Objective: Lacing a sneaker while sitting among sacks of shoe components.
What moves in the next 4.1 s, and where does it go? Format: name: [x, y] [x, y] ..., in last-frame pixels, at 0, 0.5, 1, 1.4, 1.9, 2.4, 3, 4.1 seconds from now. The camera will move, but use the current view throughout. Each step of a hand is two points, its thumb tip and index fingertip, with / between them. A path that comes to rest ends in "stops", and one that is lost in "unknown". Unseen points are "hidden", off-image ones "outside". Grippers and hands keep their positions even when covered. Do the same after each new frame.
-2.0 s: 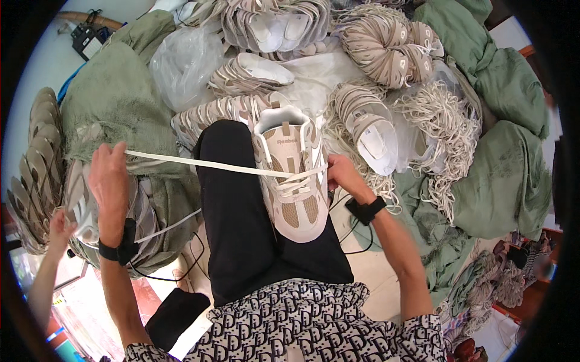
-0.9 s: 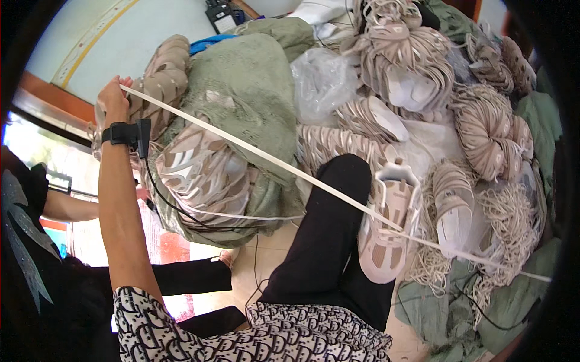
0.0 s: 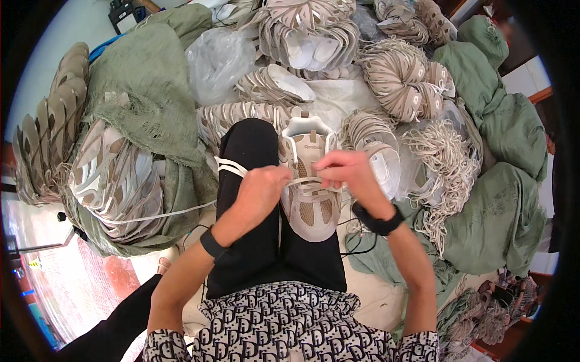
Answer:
flat cream shoelace: [306, 185] [302, 189] [302, 196] [305, 197] [308, 194] [312, 192] [302, 180] [306, 185]
left hand: [286, 178]/[286, 174] [285, 185]/[286, 180] [275, 193]/[275, 188] [289, 185]/[284, 184] [312, 173]/[312, 173] [311, 179]/[311, 177] [285, 160]/[296, 166] [291, 185]/[292, 182]
right hand: [332, 174]/[328, 172] [306, 185]/[304, 185] [323, 189]/[321, 183] [324, 191]/[324, 184] [327, 183]/[329, 182] [327, 184]/[325, 171] [293, 197]/[288, 184] [318, 175]/[314, 171]

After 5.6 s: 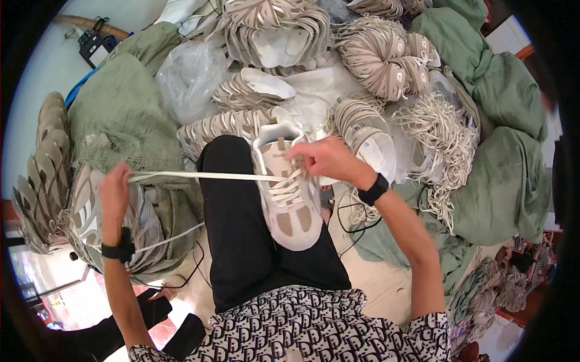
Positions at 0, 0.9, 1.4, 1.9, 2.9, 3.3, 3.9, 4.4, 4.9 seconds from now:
flat cream shoelace: [283, 184] [287, 188] [271, 182] [273, 189] [275, 193] [286, 188] stops
left hand: [130, 172]/[130, 168] [256, 183]/[253, 182] [239, 185]/[238, 183] [246, 182]/[247, 166] [202, 194]/[206, 187] [221, 166]/[226, 159] [264, 197]/[267, 190] [271, 206]/[273, 200] [269, 210]/[269, 205]
right hand: [311, 171]/[293, 160] [333, 167]/[329, 141] [283, 203]/[287, 196] [282, 195]/[275, 193] [323, 167]/[316, 153] [326, 166]/[317, 145] [327, 147]/[323, 130] [325, 156]/[323, 136] [300, 186]/[288, 177]

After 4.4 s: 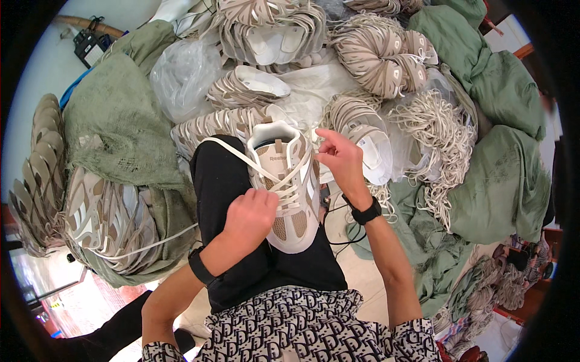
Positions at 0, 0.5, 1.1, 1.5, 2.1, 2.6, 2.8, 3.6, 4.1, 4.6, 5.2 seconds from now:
beige Reebok sneaker upper: [285, 187] [283, 188] [283, 190] [285, 188] [284, 188] [279, 193] [282, 189] [284, 189] [276, 154] [287, 190] [285, 188]
flat cream shoelace: [283, 188] [280, 190] [280, 191] [281, 190] [268, 178] [265, 183] [273, 187] [265, 182] [273, 184] [281, 186] [280, 184]
left hand: [265, 207]/[267, 200] [263, 211]/[263, 206] [264, 200]/[263, 199] [268, 196]/[266, 191] [273, 212]/[271, 209] [262, 212]/[266, 208] [267, 210]/[268, 205] [257, 214]/[260, 210] [260, 224]/[263, 226] [259, 211]/[261, 206] [264, 208]/[266, 207]
right hand: [319, 155]/[318, 135] [294, 186]/[282, 177] [294, 187]/[285, 173] [298, 191]/[288, 178] [284, 191]/[280, 183] [272, 192]/[262, 185] [278, 190]/[270, 179] [283, 185]/[270, 177] [266, 182]/[264, 172] [297, 193]/[286, 172] [294, 189]/[284, 173]

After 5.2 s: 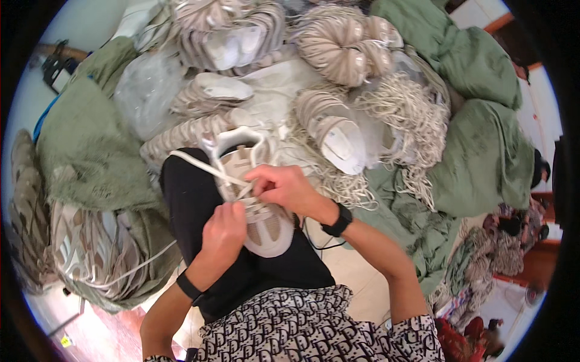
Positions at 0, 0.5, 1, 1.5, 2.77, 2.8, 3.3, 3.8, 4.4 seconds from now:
beige Reebok sneaker upper: [254, 193] [258, 194] [253, 195] [255, 193] [254, 191] [256, 192] [281, 205] [305, 217] [245, 203]
flat cream shoelace: [248, 190] [249, 191] [248, 196] [247, 197] [246, 183] [248, 184] [284, 190] [312, 207] [242, 205]
left hand: [236, 216]/[237, 215] [244, 216]/[247, 212] [235, 215]/[242, 204] [236, 209]/[237, 195] [177, 182]/[180, 173] [173, 182]/[174, 172] [161, 176]/[172, 167] [117, 182]/[122, 170] [44, 218]/[46, 208]
right hand: [262, 193]/[250, 179] [263, 195]/[247, 176] [260, 198]/[244, 178] [255, 192]/[245, 183] [300, 134]/[296, 128] [305, 129]/[300, 120] [436, 93]/[432, 82] [500, 125]/[499, 119] [440, 106]/[434, 99]

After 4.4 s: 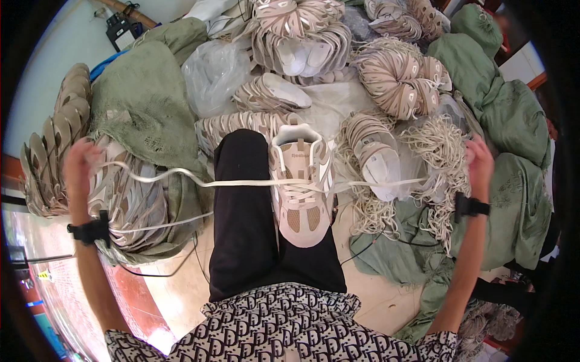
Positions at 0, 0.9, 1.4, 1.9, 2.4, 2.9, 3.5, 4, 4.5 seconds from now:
flat cream shoelace: [298, 186] [295, 196] [294, 199] [302, 195] [302, 201] [308, 196] [288, 187] [304, 191] [300, 185]
left hand: [83, 147]/[87, 140] [279, 196]/[278, 193] [269, 192]/[268, 186] [291, 190]/[289, 186] [306, 178]/[307, 175] [305, 179]/[302, 178] [254, 138]/[267, 140] [194, 132]/[191, 125] [271, 197]/[268, 189]
right hand: [475, 150]/[471, 142] [297, 190]/[295, 192] [321, 188]/[318, 187] [319, 191]/[318, 189] [316, 188]/[319, 186] [319, 185]/[316, 165] [286, 191]/[282, 181] [422, 142]/[417, 139] [423, 139]/[417, 137]

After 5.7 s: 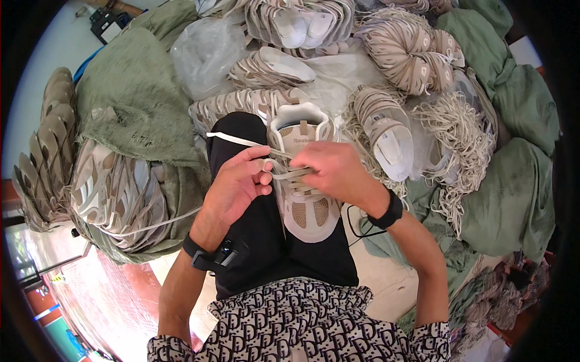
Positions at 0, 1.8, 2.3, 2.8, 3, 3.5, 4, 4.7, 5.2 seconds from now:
flat cream shoelace: [293, 174] [286, 171] [298, 175] [307, 168] stops
left hand: [260, 161]/[268, 152] [275, 183]/[277, 184] [274, 191]/[275, 187] [274, 171]/[273, 167] [269, 170]/[270, 168] [282, 177]/[289, 167] [281, 175]/[287, 169] [278, 161]/[287, 143] [279, 159]/[289, 145]
right hand: [308, 171]/[302, 166] [285, 177]/[272, 161] [310, 158]/[298, 148] [367, 137]/[358, 135] [378, 136]/[368, 132] [395, 139]/[391, 124] [331, 158]/[326, 151] [346, 170]/[334, 158] [354, 165]/[337, 148]

